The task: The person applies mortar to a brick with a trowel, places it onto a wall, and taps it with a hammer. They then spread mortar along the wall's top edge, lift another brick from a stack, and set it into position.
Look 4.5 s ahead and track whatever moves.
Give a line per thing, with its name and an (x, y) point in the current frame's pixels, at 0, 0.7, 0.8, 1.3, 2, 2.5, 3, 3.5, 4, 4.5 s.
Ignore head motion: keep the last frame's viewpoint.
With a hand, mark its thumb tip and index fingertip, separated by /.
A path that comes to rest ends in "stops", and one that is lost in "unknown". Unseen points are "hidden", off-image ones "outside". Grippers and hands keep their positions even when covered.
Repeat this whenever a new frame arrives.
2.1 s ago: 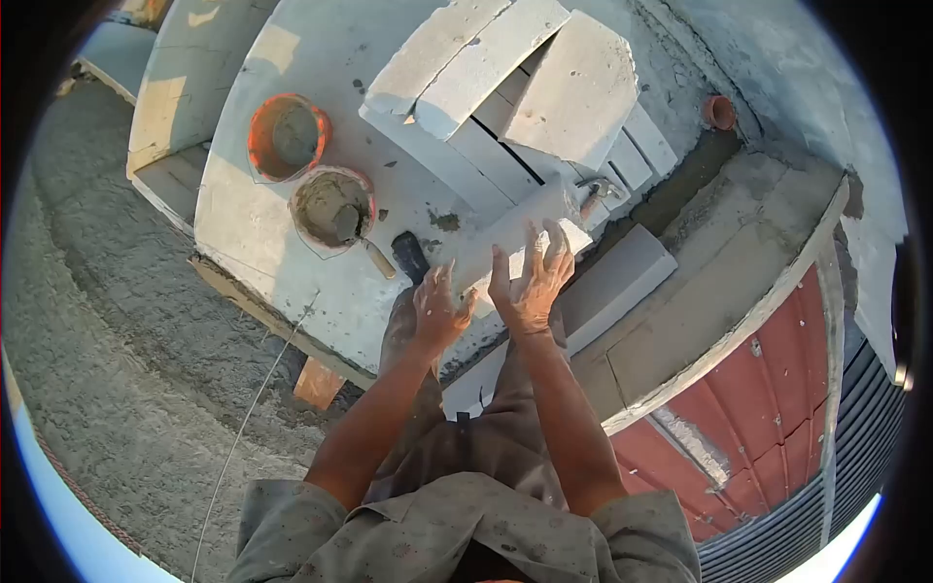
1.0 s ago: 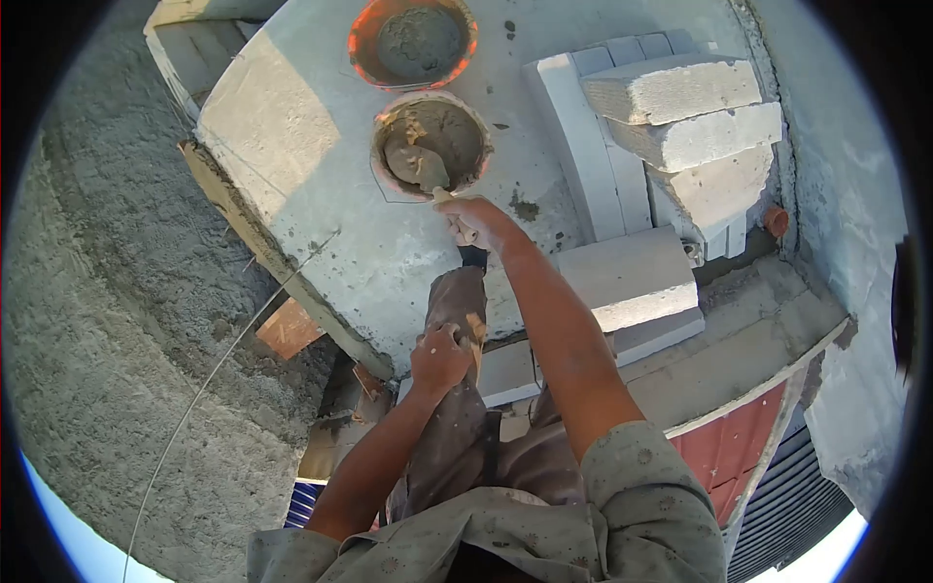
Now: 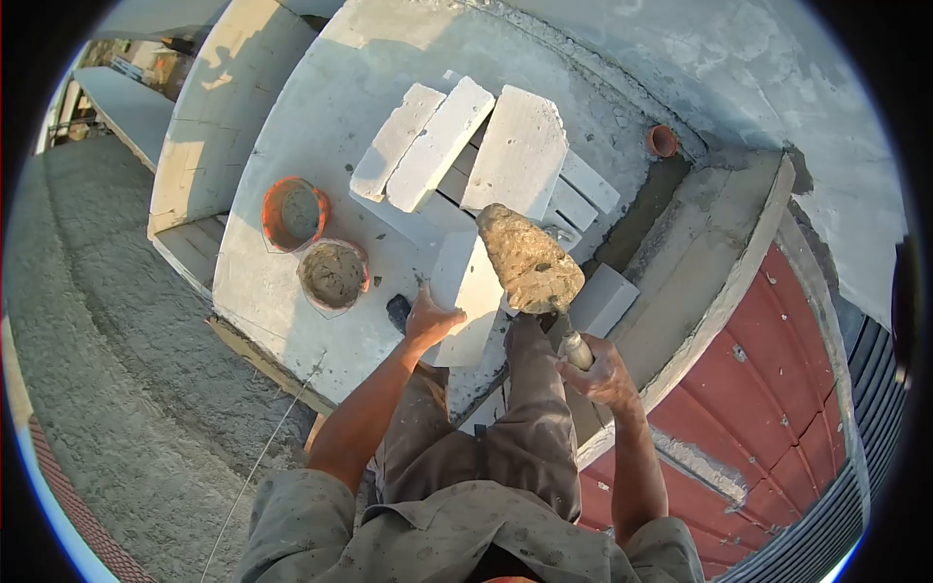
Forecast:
steel trowel with wooden handle: (541, 280) (847, 128) hidden hidden hidden hidden (400, 502) (293, 305) (295, 305) (270, 339)
white rectangular concrete block: (464, 299) (323, 312) (320, 319) (254, 244) (266, 231) (288, 296) (303, 298) (308, 380) (320, 377) (314, 343)
left hand: (456, 313)/(436, 283) (197, 474)/(235, 364) (189, 491)/(227, 375) (133, 456)/(186, 331) (147, 416)/(202, 308) (184, 452)/(221, 352) (251, 386)/(288, 334) (288, 421)/(303, 405) (302, 412)/(315, 401) (291, 379)/(309, 368)
right hand: (559, 364)/(566, 358) (623, 358)/(656, 287) (641, 374)/(683, 301) (660, 555)/(695, 562) (638, 544)/(672, 539) outside/(720, 526) (540, 458)/(548, 445) (360, 303)/(364, 286) (350, 307)/(358, 301) (360, 355)/(344, 330)

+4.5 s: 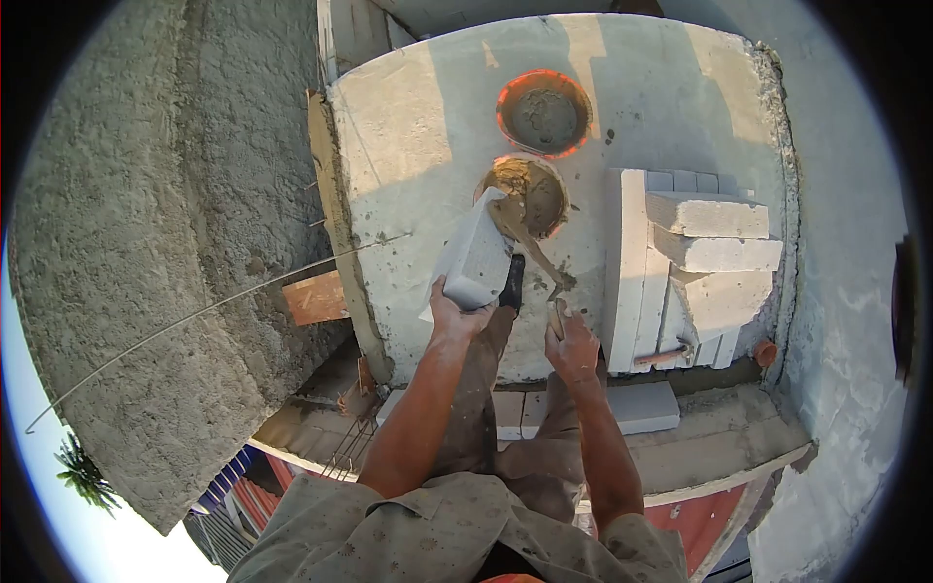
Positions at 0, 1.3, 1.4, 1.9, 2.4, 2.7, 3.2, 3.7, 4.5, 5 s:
steel trowel with wooden handle: (542, 262) (752, 427) (759, 434) hidden hidden hidden hidden hidden hidden hidden
white rectangular concrete block: (478, 255) (782, 433) (773, 439) (731, 411) (718, 413) (716, 415) (714, 415) (707, 411) stops
claw hammer: (666, 346) (666, 346) (666, 346) (666, 346) (666, 346) (666, 346) (666, 346) (673, 378) (679, 430) (713, 414)
left hand: (439, 277)/(459, 278) (762, 435)/(768, 395) (759, 438)/(766, 405) (717, 415)/(731, 389) (701, 423)/(715, 397) (695, 423)/(716, 402) (713, 423)/(730, 393) (709, 417)/(731, 389) stops
right hand: (550, 331)/(563, 301) (741, 475)/(748, 482) (737, 468)/(747, 476) (739, 470)/(746, 476) (739, 469)/(746, 475) (738, 469)/(747, 475) (738, 469)/(747, 475) (738, 474)/(742, 478) (674, 432)/(672, 431) (774, 423)/(775, 421)

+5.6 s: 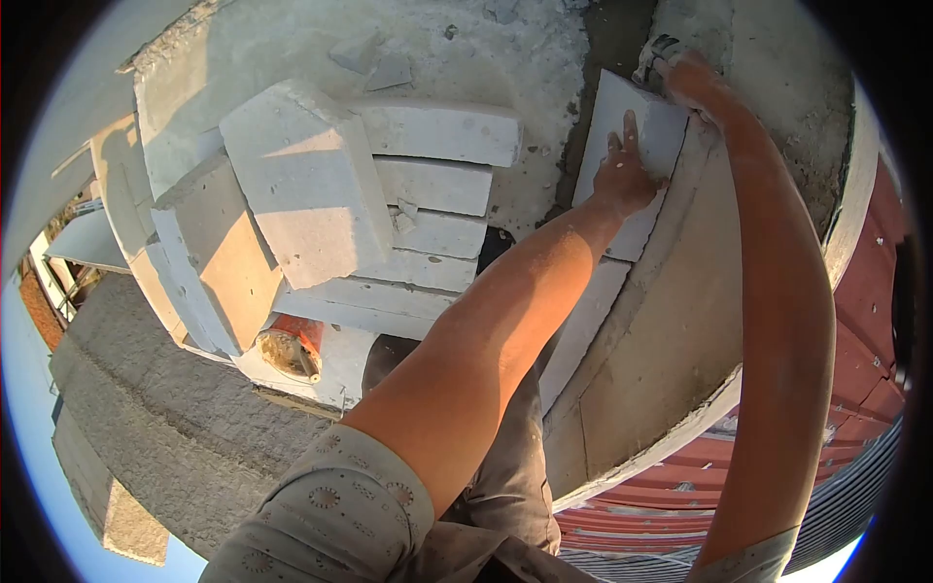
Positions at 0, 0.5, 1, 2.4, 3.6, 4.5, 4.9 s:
steel trowel with wooden handle: hidden hidden hidden hidden (278, 371) (452, 295) (646, 68)
claw hammer: (668, 58) (728, 89) (699, 194) (467, 309) (426, 297) stops
left hand: (666, 187)/(617, 114) (663, 179)/(621, 107) (640, 121)/(618, 88) (398, 413)/(388, 391) (349, 458)/(344, 444) (361, 442)/(353, 427) (374, 436)/(363, 424)
right hand: (667, 56)/(674, 54) (713, 113)/(726, 101) (680, 217)/(711, 193) (471, 359)/(482, 328) (292, 389)/(297, 370) (561, 472)/(591, 386) (694, 116)/(694, 103)

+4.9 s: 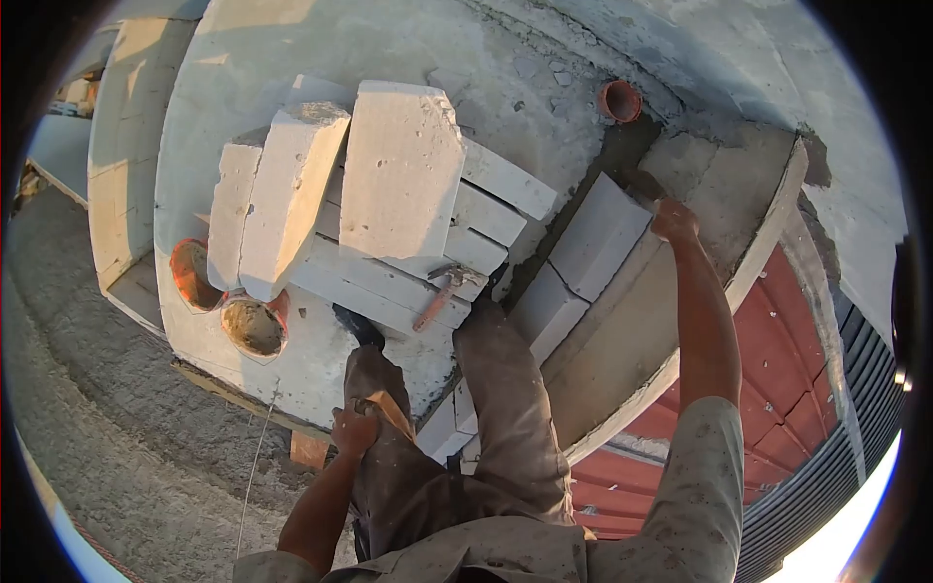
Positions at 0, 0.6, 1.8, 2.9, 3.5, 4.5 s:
steel trowel with wooden handle: (644, 189) (620, 272) hidden hidden hidden hidden
white concrete block with broken corner: (401, 172) (401, 172) (403, 170) (569, 179) (680, 148) (661, 151)
left hand: (369, 412)/(353, 402) (356, 410)/(345, 404) (380, 170)/(341, 166) (373, 88)/(340, 53) (353, 102)/(327, 94) (352, 102)/(326, 94)
right hand: (662, 223)/(663, 216) (644, 353)/(640, 316) (442, 206)/(463, 203) (594, 171)/(611, 179) (687, 136)/(719, 154) (664, 139)/(694, 151)

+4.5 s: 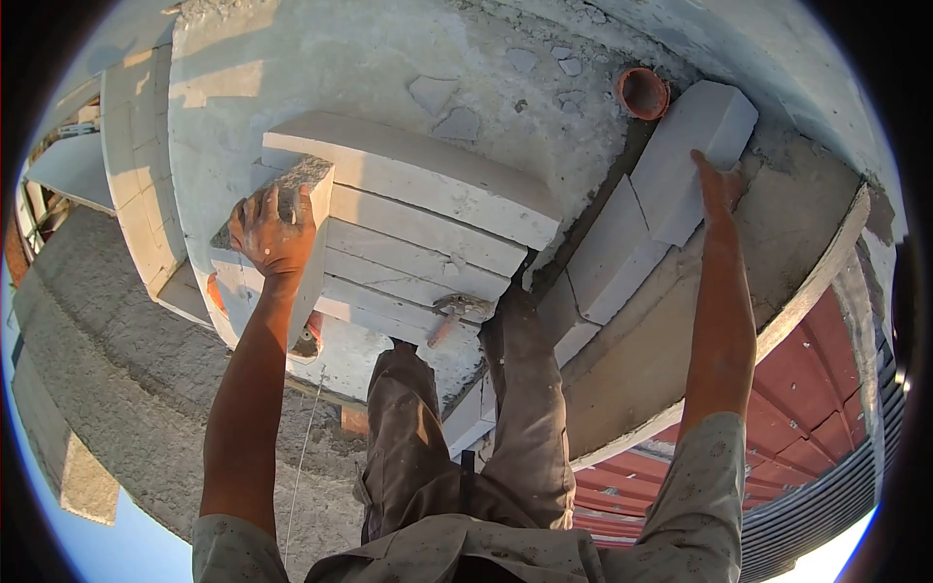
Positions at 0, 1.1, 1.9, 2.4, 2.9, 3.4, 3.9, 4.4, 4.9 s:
steel trowel with wooden handle: hidden hidden hidden (301, 335) (301, 335) (301, 335) (295, 345) (275, 369) (270, 347)
white concrete block with broken corner: (692, 157) (693, 158) (651, 271) (338, 410) (311, 389) (327, 340) stops
left hand: (301, 191)/(275, 188) (302, 194)/(274, 188) (310, 202)/(268, 184) (316, 459)/(297, 424) (327, 412)/(282, 390) (327, 408)/(302, 397) (359, 440)/(359, 429) stops
right hand: (693, 152)/(732, 164) (694, 153)/(738, 166) (663, 330)/(708, 294) (375, 412)/(377, 383) (468, 429)/(479, 408) (354, 443)/(355, 437) (305, 354)/(297, 339) (290, 390)/(289, 371) (286, 359)/(278, 346)

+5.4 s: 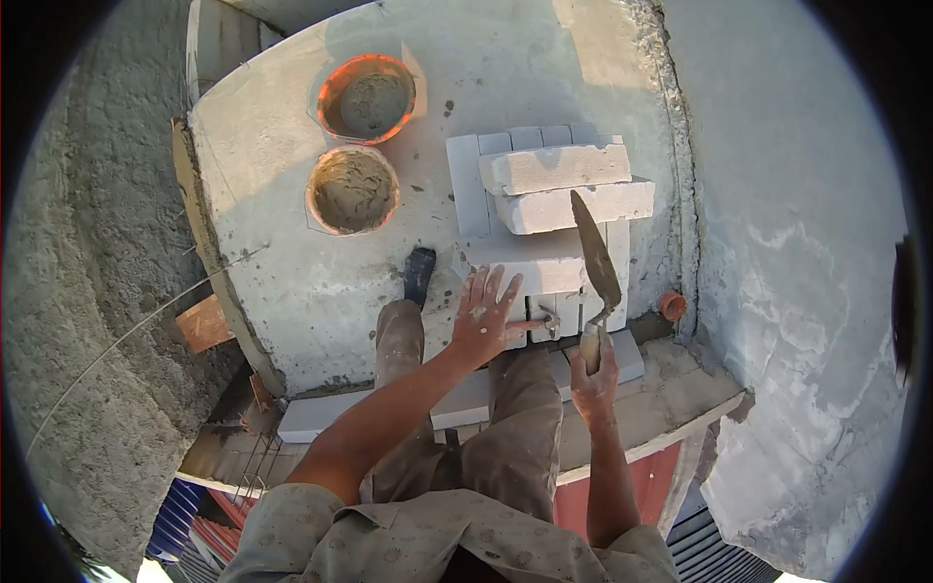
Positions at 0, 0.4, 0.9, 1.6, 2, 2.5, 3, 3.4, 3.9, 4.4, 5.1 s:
steel trowel with wooden handle: (599, 270) (653, 365) (816, 213) (722, 107) (759, 71) hidden (689, 132) (690, 165) (766, 122) (747, 160) (820, 210)
white concrete block with broken corner: (528, 267) (560, 277) (608, 175) (597, 151) (594, 126) (600, 141) (598, 183) (599, 181) (596, 177) (594, 179) (598, 161)
left hand: (516, 319)/(517, 277) (543, 313)/(540, 257) (599, 217)/(575, 149) (594, 193)/(557, 119) (591, 172)/(553, 98) (592, 185)/(554, 111) (597, 218)/(565, 146) (596, 220)/(566, 147) (593, 226)/(564, 151) (592, 223)/(566, 149) (586, 204)/(558, 127)
right hand: (577, 353)/(599, 326) (617, 421)/(634, 408) (772, 331)/(798, 287) (726, 229)/(737, 183) (745, 208)/(757, 161) (838, 175)/(827, 158) (699, 196)/(707, 174) (708, 235)/(726, 201) (743, 254)/(759, 215) (717, 248)/(725, 216) (776, 216)/(778, 209)

